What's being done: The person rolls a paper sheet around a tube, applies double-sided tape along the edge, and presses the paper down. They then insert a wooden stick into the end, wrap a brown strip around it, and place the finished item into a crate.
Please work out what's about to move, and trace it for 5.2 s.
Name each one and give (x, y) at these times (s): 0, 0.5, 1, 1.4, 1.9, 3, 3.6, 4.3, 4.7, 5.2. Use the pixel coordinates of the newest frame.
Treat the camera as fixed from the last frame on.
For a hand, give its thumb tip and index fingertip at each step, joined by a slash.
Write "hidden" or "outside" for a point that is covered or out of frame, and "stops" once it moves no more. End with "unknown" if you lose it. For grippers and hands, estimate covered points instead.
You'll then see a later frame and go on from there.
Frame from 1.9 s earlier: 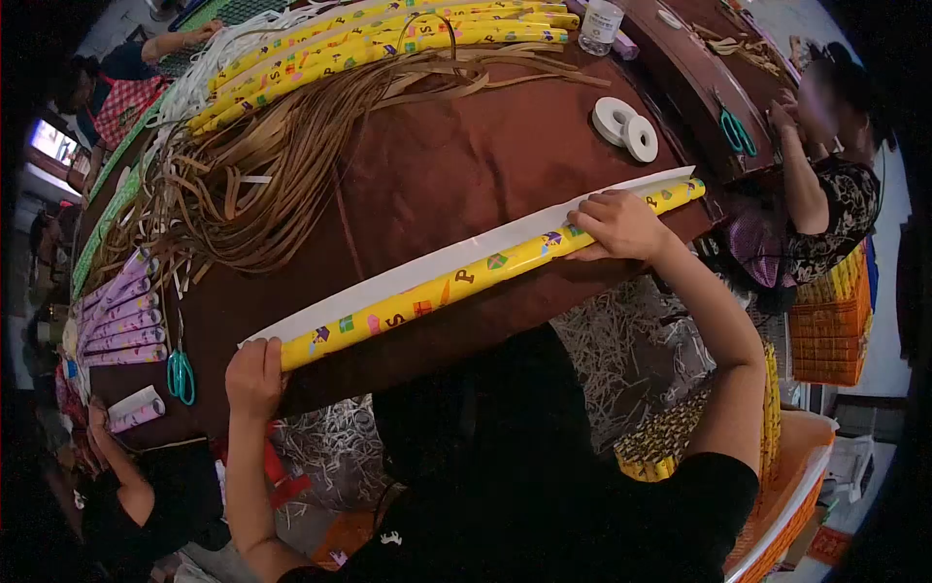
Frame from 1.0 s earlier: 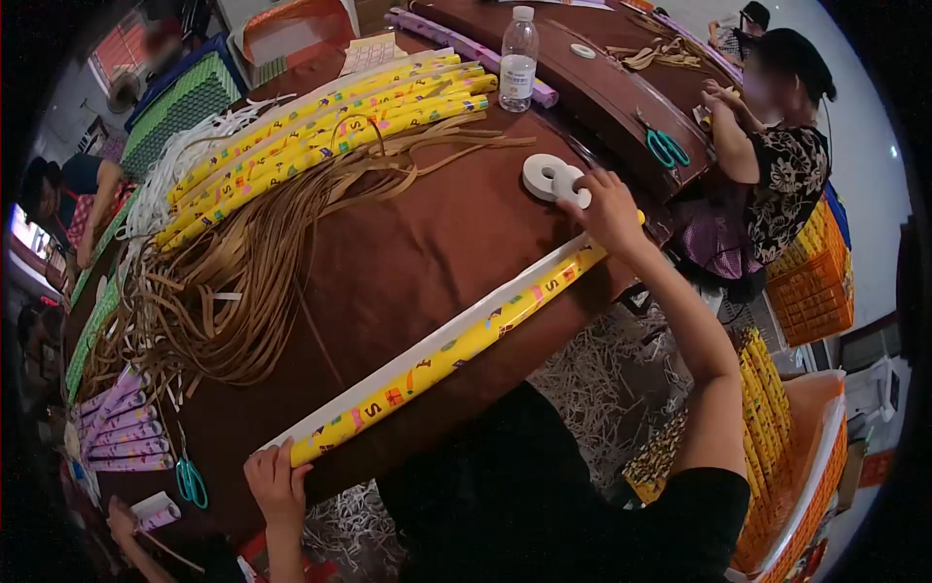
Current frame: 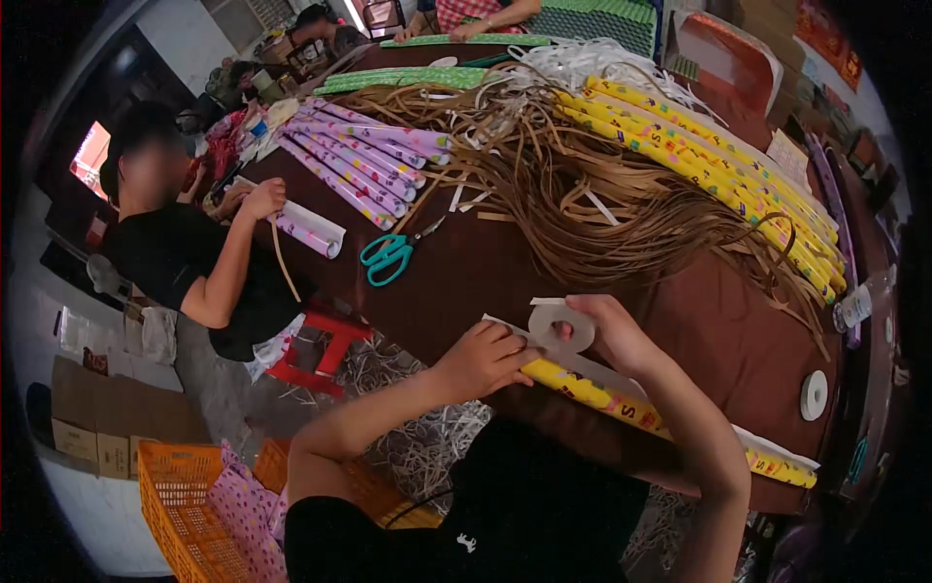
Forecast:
yellow patterned wrapping paper roll: (674, 427) (664, 420) (652, 417) stops
small white double-sided tape roll: (561, 329) (544, 341) (545, 356) (566, 348) (588, 349) (581, 355) (575, 355) (576, 357) (581, 352) (583, 352)
left hand: (525, 384)/(541, 352) (505, 324)/(508, 300) (499, 359)/(499, 340) (491, 327)/(487, 304) (487, 320)/(483, 295) (484, 308)/(478, 287) (485, 306)/(473, 280) (501, 318)/(501, 302) (521, 359)/(524, 333) (533, 367)/(533, 336)
right hand: (569, 294)/(558, 322) (544, 360)/(548, 356) (536, 383)/(539, 353) (543, 367)/(552, 339) (568, 368)/(565, 357) (569, 353)/(567, 351) (565, 352)/(573, 353) (560, 360)/(580, 359) (570, 351)/(577, 351) (572, 352)/(570, 346)

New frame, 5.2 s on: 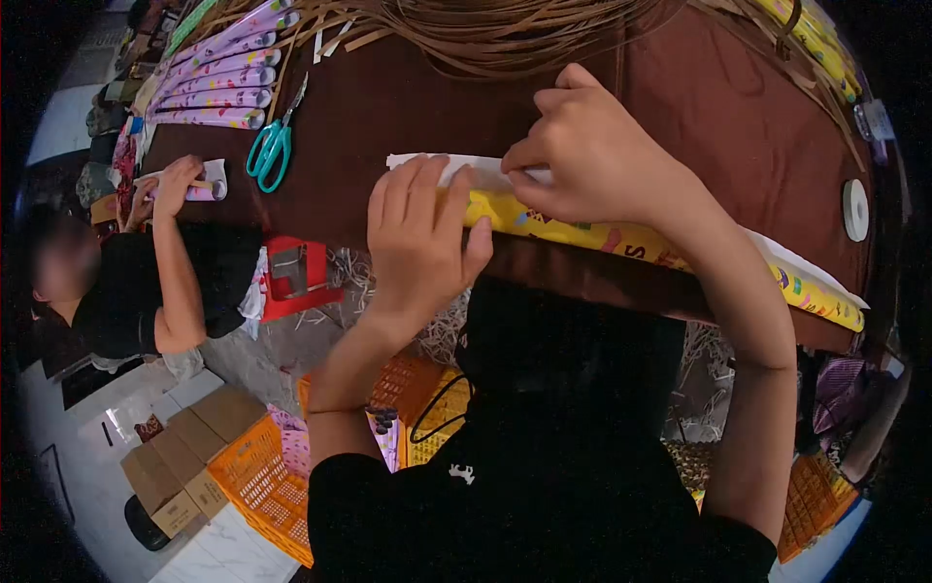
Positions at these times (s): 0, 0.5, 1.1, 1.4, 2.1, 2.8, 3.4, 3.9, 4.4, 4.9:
yellow patterned wrapping paper roll: (670, 254) (671, 251) (678, 246) (696, 247) (704, 250) (699, 255) (706, 254) (709, 258) (704, 257) (714, 259)
small white double-sided tape roll: (542, 176) (599, 151) (792, 272) (777, 254) (766, 246) stops
left hand: (479, 215)/(461, 173) (484, 212)/(474, 172) (484, 211)/(481, 167) (483, 208)/(475, 166) (485, 209)/(480, 168) (672, 252)/(656, 201) (463, 188)/(448, 147) (677, 246)/(677, 208) (448, 189)/(443, 165) (692, 265)/(704, 229)
right hand: (529, 176)/(524, 169) (581, 169)/(567, 121) (773, 260)/(808, 237) (753, 242)/(786, 222) (742, 224)/(780, 199) (750, 226)/(787, 190) (747, 223)/(788, 195) (752, 229)/(778, 209) (749, 224)/(784, 201) (749, 230)/(778, 216)

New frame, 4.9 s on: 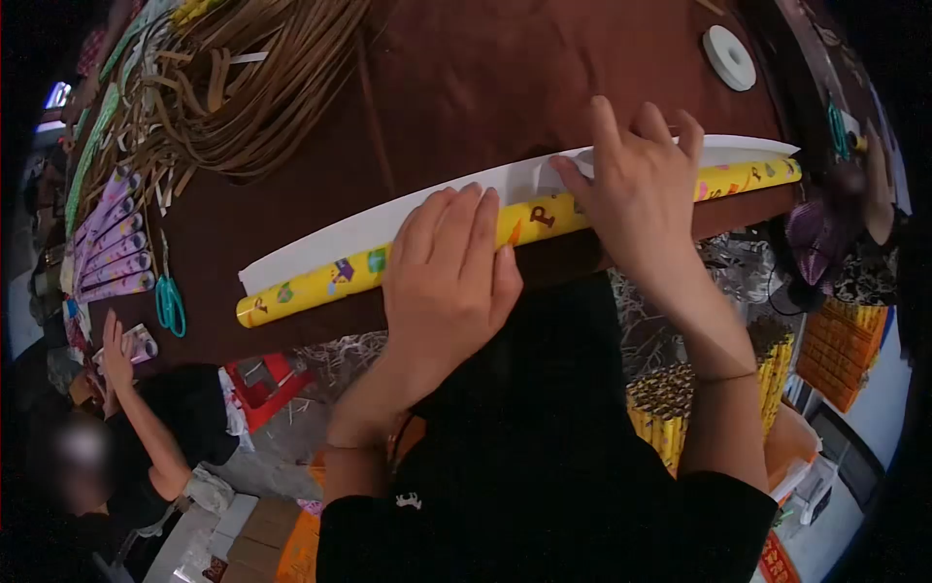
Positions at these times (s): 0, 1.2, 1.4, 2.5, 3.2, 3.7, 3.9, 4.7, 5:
yellow patterned wrapping paper roll: (527, 220) (560, 207) (569, 207) (578, 215) (577, 221) (581, 217) (572, 220) (616, 243) (670, 225)
small white double-sided tape roll: (590, 165) (749, 149) (747, 148) (741, 157) (733, 156) (727, 156) (728, 153) (739, 161) (733, 160)
left hand: (494, 245)/(491, 199) (550, 212)/(546, 157) (555, 212)/(546, 159) (673, 151)/(670, 143) (679, 98)/(669, 91) (576, 220)/(575, 188) (565, 231)/(555, 184) (458, 322)/(450, 269) (684, 234)/(688, 189)
right hand: (571, 159)/(592, 124) (716, 145)/(752, 127) (713, 139)/(751, 123) (714, 141)/(753, 137) (708, 140)/(752, 129) (707, 145)/(742, 126) (708, 142)/(745, 118) (715, 148)/(756, 126) (713, 149)/(747, 137)

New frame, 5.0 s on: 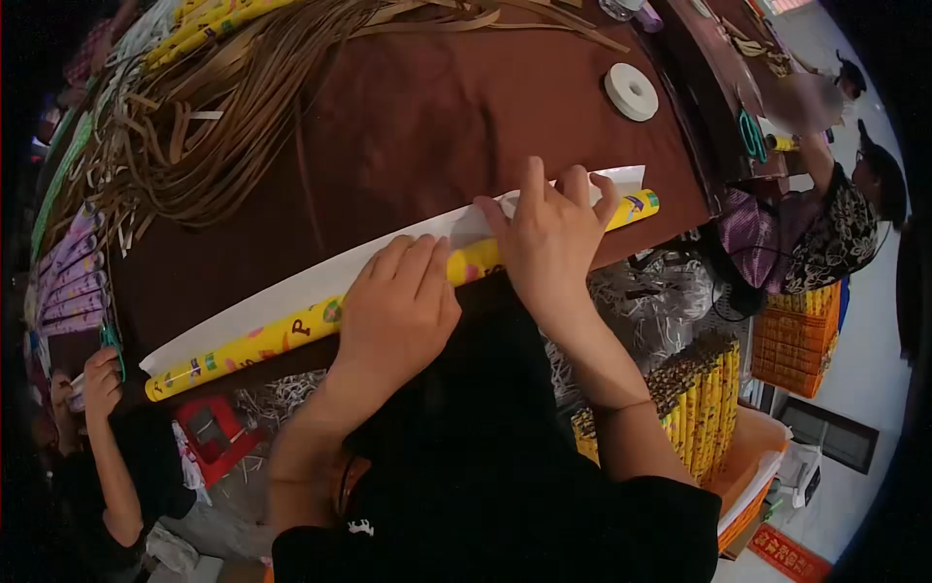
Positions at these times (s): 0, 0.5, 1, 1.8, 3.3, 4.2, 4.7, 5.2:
yellow patterned wrapping paper roll: (422, 283) (445, 265) (466, 253) (477, 262) (503, 265) (507, 274) (508, 266) (505, 264)
small white double-sided tape roll: (513, 206) (605, 215) (642, 187) (616, 183) (655, 187) (651, 173) (647, 161) (642, 162)
left hand: (442, 289)/(439, 247) (473, 260)/(468, 219) (468, 260)/(468, 217) (502, 216)/(497, 202) (631, 188)/(641, 170) (641, 185)/(646, 165) (639, 176)/(642, 157) (635, 168)/(638, 147)
right hand: (493, 200)/(524, 177) (562, 214)/(590, 173) (614, 178)/(646, 153) (601, 174)/(631, 142) (656, 193)/(679, 170) (648, 189)/(663, 167) (646, 189)/(646, 176) (641, 186)/(649, 183)

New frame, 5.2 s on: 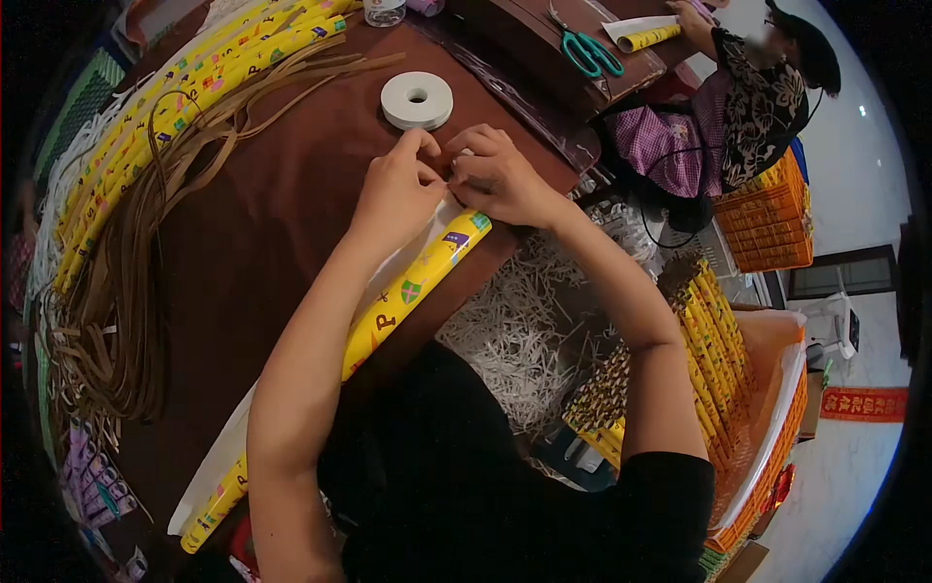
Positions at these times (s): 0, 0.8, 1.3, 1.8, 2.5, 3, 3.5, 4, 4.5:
yellow patterned wrapping paper roll: (347, 357) (353, 352) (351, 355) (353, 355) (335, 367) (325, 359) (285, 408) (256, 442) (268, 427)
small white double-sided tape roll: (466, 157) (471, 162) (464, 154) (462, 153) (473, 126) stops
left hand: (439, 181)/(432, 155) (440, 181)/(418, 147) (437, 183)/(414, 148) (437, 183)/(438, 125) (443, 150)/(400, 105) (469, 152)/(437, 117) (276, 451)/(245, 444) (262, 452)/(239, 435) (270, 451)/(245, 438)
right hand: (460, 192)/(464, 185) (460, 192)/(466, 187) (456, 178)/(446, 169) (455, 171)/(432, 115) (449, 156)/(459, 146) (369, 357)/(348, 331) (415, 293)/(400, 263) (293, 341)/(274, 301) (181, 488)/(168, 483)

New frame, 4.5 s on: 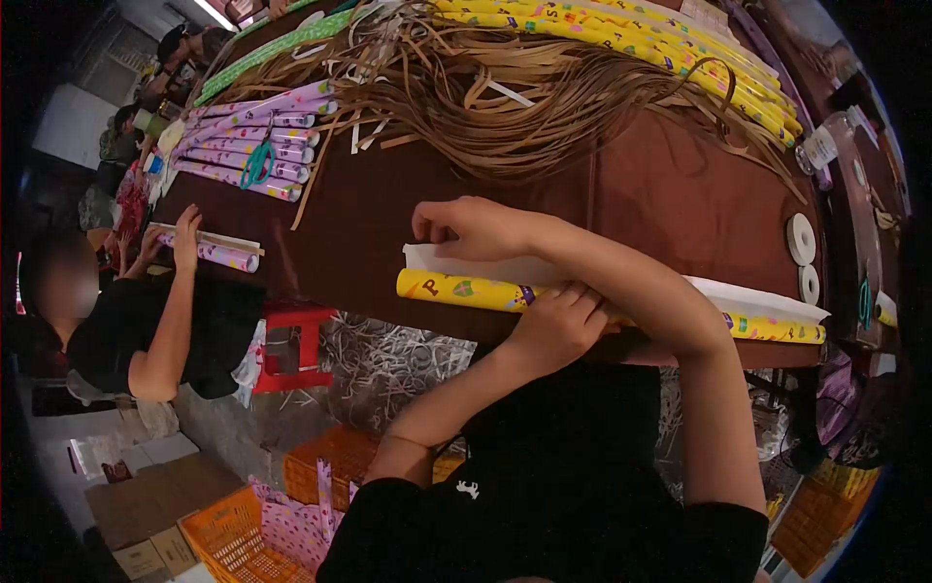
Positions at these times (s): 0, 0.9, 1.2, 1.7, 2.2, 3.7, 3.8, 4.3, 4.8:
white tape backing strip: hidden (406, 254) (407, 256) (409, 255) (575, 166) hidden hidden hidden hidden
left hand: (608, 326)/(605, 297) (406, 263)/(384, 227) (409, 264)/(382, 226) (414, 263)/(386, 230) (552, 317)/(562, 288) stops
right hand: (438, 250)/(424, 230) (433, 266)/(427, 257) (423, 265)/(430, 257) (419, 258)/(427, 247) (548, 71)/(548, 80) (833, 342)/(842, 325) (859, 340)/(871, 314) (863, 293)/(867, 305) (747, 170)/(747, 160)

